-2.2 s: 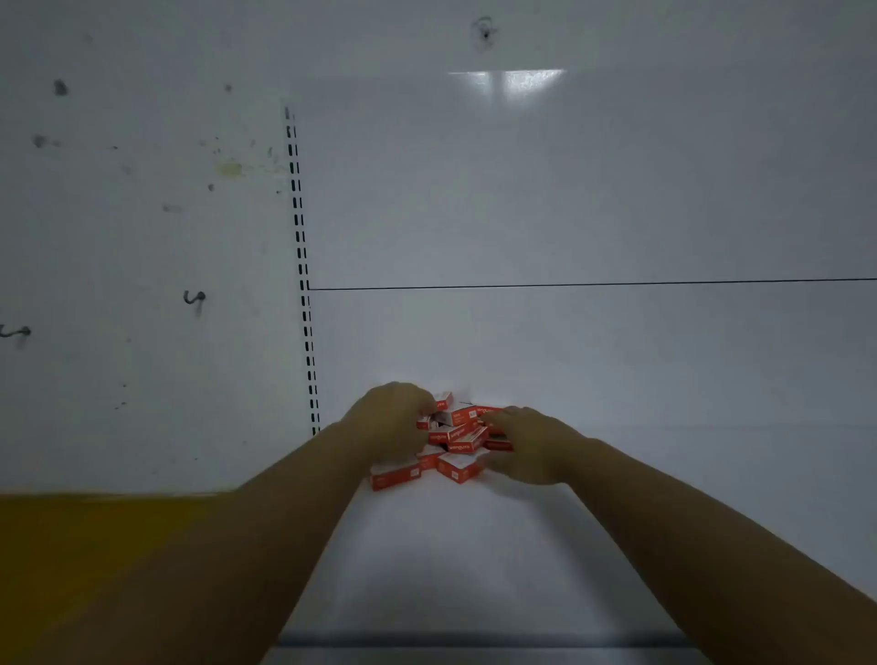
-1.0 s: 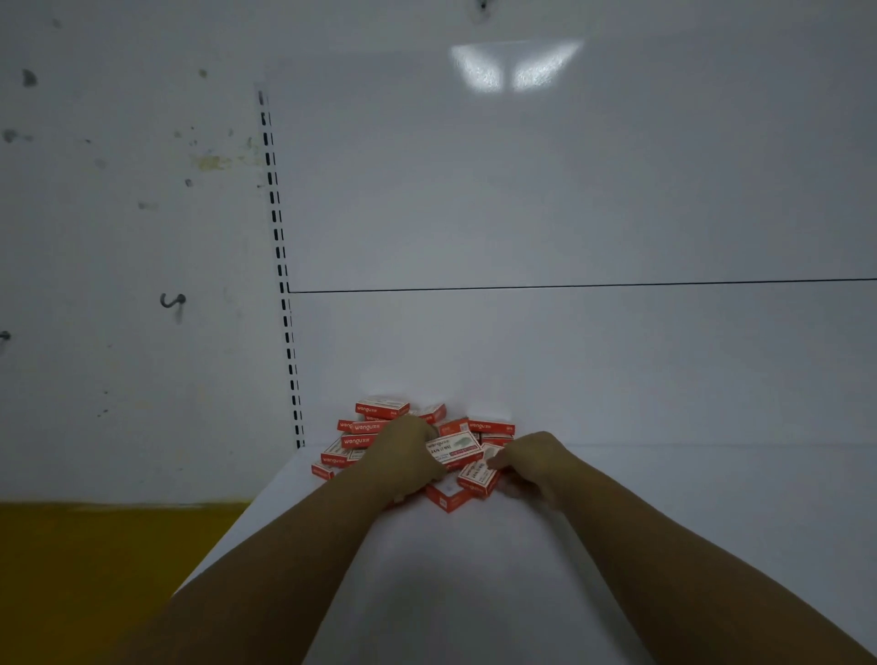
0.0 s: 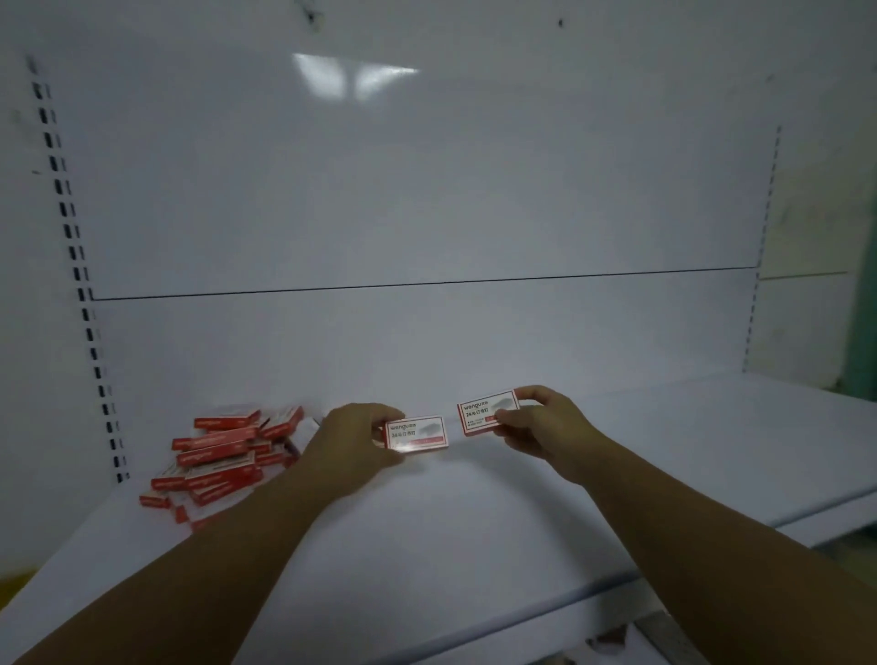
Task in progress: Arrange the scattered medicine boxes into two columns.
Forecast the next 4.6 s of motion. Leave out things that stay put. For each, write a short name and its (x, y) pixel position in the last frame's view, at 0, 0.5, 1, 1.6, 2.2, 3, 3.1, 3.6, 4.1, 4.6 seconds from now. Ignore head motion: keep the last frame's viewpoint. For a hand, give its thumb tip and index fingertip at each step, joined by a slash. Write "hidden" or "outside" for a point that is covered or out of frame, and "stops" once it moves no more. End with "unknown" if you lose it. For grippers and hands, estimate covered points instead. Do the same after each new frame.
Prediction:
red and white bordered medicine box: (417, 435) (510, 409) (512, 418) (510, 413) stops
red and white bordered medicine box: (488, 411) (587, 389) (550, 407) (550, 406) (560, 405) stops
white-topped red medicine box: (313, 485) (313, 485) (313, 485) (313, 485) (314, 483) (317, 480) (319, 477) (323, 463) (357, 407) (440, 411)
white-topped red medicine box: (304, 435) (304, 435) (304, 435) (304, 435) (304, 435) (307, 431) (306, 428) (347, 421) (424, 382) (491, 397)
left hand: (402, 457)/(409, 424) (502, 423)/(498, 398) (509, 422)/(501, 410) (500, 411)/(492, 411) (382, 449)/(369, 442) (323, 468)/(298, 465) (333, 470)/(293, 480) (319, 488)/(312, 453) (350, 432)/(334, 390) (428, 434)/(417, 393)
right hand: (498, 414)/(499, 401) (595, 388)/(595, 383) (555, 402)/(562, 398) (562, 388)/(567, 393) (435, 437)/(418, 417) (287, 433)/(316, 419) (298, 425)/(317, 416) (349, 418)/(360, 397) (421, 391)/(415, 368) (492, 422)/(487, 385)

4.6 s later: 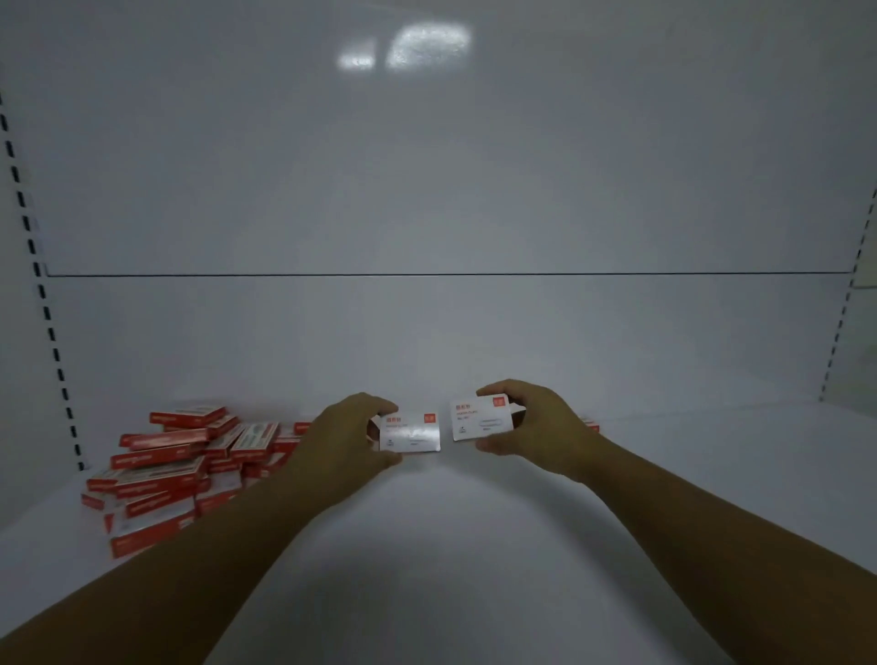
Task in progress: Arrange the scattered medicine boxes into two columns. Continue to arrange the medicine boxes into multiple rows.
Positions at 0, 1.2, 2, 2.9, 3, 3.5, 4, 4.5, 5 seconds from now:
white-topped red medicine box: (408, 432) (612, 405) (704, 416) stops
white-topped red medicine box: (481, 417) (678, 392) (764, 405) (755, 406) stops
left hand: (400, 455)/(393, 404) (619, 411)/(603, 379) (727, 414)/(697, 396) (711, 409)/(669, 378) (694, 413)/(646, 381) (516, 520)/(457, 470) (310, 544)/(273, 495) (155, 487)/(150, 446) (143, 463)/(129, 460)
right hand: (478, 448)/(476, 403) (677, 400)/(673, 373) (769, 411)/(765, 398) (744, 400)/(721, 367) (723, 410)/(695, 371) (576, 509)/(538, 450) (380, 519)/(352, 458) (257, 459)/(257, 426) (184, 429)/(192, 425)

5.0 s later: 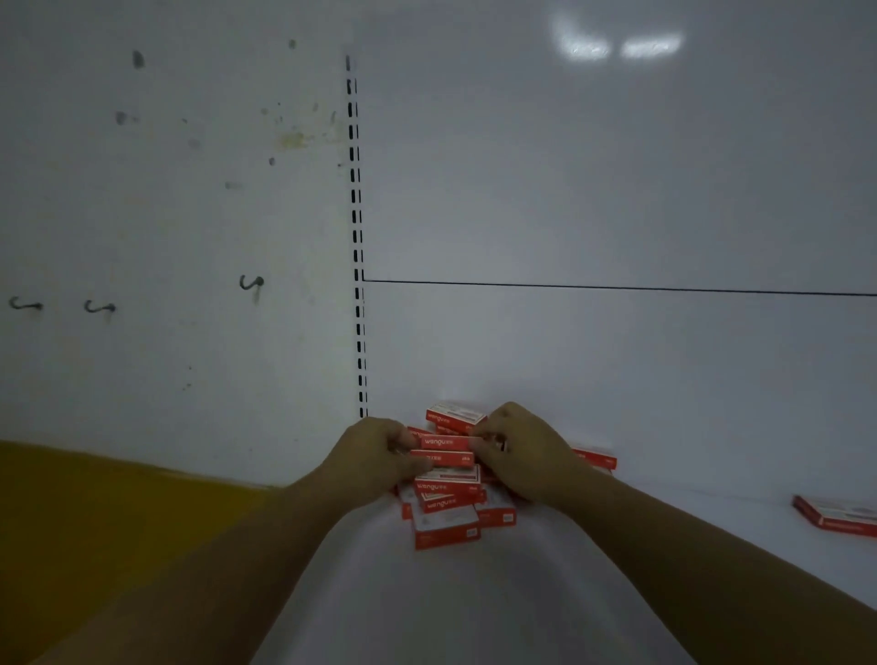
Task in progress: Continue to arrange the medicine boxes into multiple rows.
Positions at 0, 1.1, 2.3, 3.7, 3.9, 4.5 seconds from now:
red and white bordered medicine box: (441, 458) (518, 439) outside outside stops
red and white bordered medicine box: (444, 441) (611, 448) outside hidden hidden hidden
left hand: (431, 461)/(421, 455) (505, 461)/(502, 404) outside/(855, 530) (451, 492)/(454, 456) (447, 487)/(448, 448) (458, 485)/(458, 432)
right hand: (464, 434)/(462, 429) (624, 466)/(616, 418) outside (505, 482)/(493, 420) (510, 474)/(497, 439) (528, 495)/(526, 447)

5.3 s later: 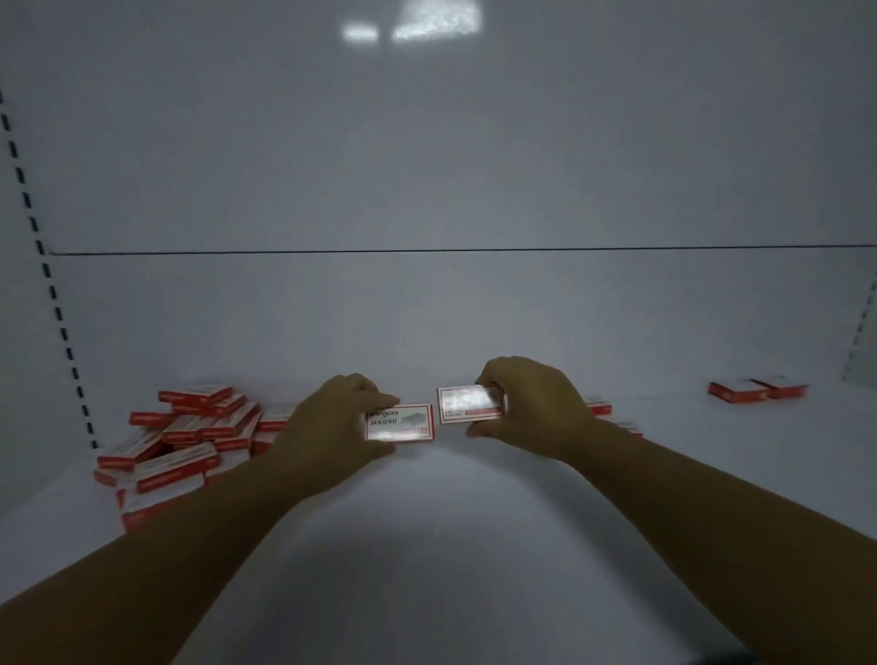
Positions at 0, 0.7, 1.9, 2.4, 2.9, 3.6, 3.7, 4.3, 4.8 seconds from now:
red and white bordered medicine box: (399, 424) (603, 464) hidden hidden hidden (604, 470) stops
red and white bordered medicine box: (470, 403) (666, 452) hidden hidden hidden hidden hidden (666, 463) (666, 463)
red and white bordered medicine box: (175, 466) (175, 466) (180, 463) (194, 461) (179, 446) (384, 413) (420, 411) (626, 500) (619, 507)
red and white bordered medicine box: (195, 394) (195, 394) (195, 394) (193, 392) (235, 390) (477, 393) (522, 394) (757, 496) (763, 513)
left hand: (399, 441)/(402, 392) (596, 478)/(566, 438) (191, 466)/(189, 445) (192, 467)/(194, 435) (185, 459)/(178, 417) (386, 435)/(381, 392) (419, 431)/(417, 390) (646, 520)/(632, 475) (612, 486)/(573, 450)
right hand: (466, 432)/(481, 393) (658, 475)/(655, 446) (254, 457)/(262, 439) (188, 401)/(221, 387) (237, 398)/(248, 378) (483, 412)/(485, 373) (522, 414)/(523, 373) (726, 513)/(711, 483) (693, 462)/(670, 433)

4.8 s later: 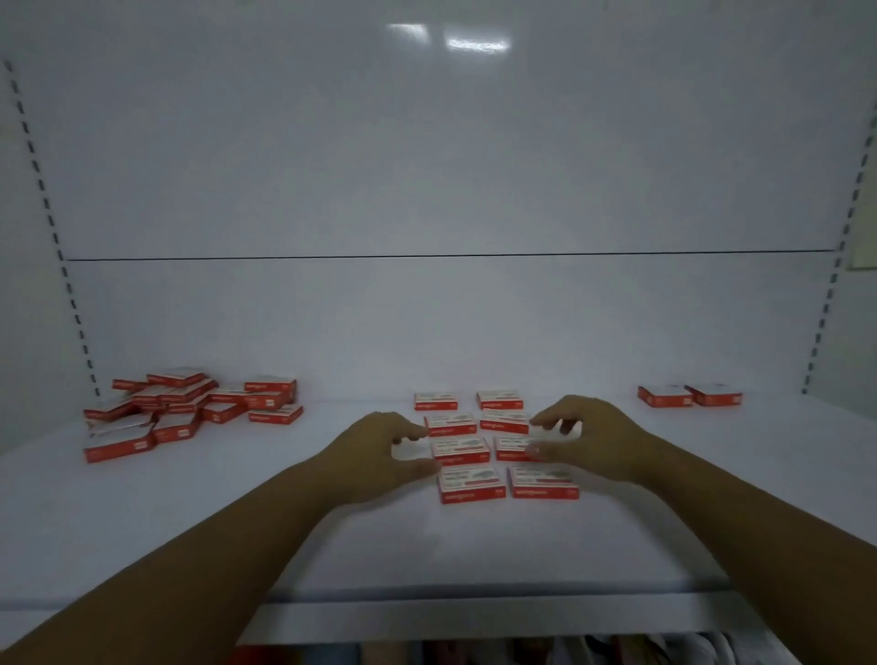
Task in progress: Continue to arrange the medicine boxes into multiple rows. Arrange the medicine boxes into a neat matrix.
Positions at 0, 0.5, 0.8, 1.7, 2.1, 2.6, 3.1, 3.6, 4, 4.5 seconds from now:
red and white bordered medicine box: (130, 384) (130, 384) (130, 384) (134, 379) (144, 373) (300, 389) (472, 498) (490, 529) stops
red and white bordered medicine box: (175, 376) (175, 376) (175, 376) (183, 370) (203, 357) (350, 380) (548, 489) (580, 530) stops
left hand: (441, 458)/(434, 429) (187, 445)/(196, 419) (113, 427)/(118, 406) (139, 384)/(128, 369) (135, 389)/(132, 361) (275, 410)/(283, 375) (453, 518)/(463, 472) (442, 521)/(436, 466) (233, 482)/(245, 450) (130, 420)/(140, 402)
right hand: (521, 445)/(522, 421) (252, 423)/(260, 413) (174, 422)/(185, 404) (181, 376)/(194, 362) (203, 366)/(210, 336) (352, 386)/(355, 351) (549, 505)/(536, 469) (528, 484)/(521, 455) (319, 442)/(322, 413) (183, 411)/(192, 395)

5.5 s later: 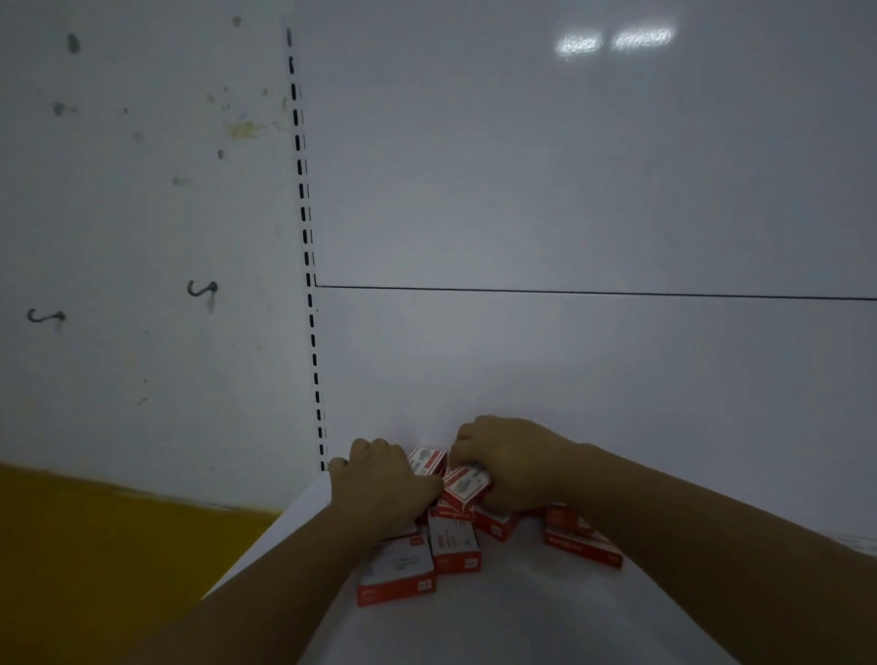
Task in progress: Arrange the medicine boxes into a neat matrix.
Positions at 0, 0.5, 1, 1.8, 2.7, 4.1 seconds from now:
red and white bordered medicine box: (426, 461) (445, 449) (742, 565) hidden outside outside
red and white bordered medicine box: (466, 483) (569, 446) outside hidden outside outside
left hand: (434, 471)/(404, 468) (460, 474)/(453, 448) (676, 599)/(719, 535) outside outside outside/(795, 611)
right hand: (477, 492)/(452, 460) (528, 478)/(548, 432) (871, 539)/outside unknown

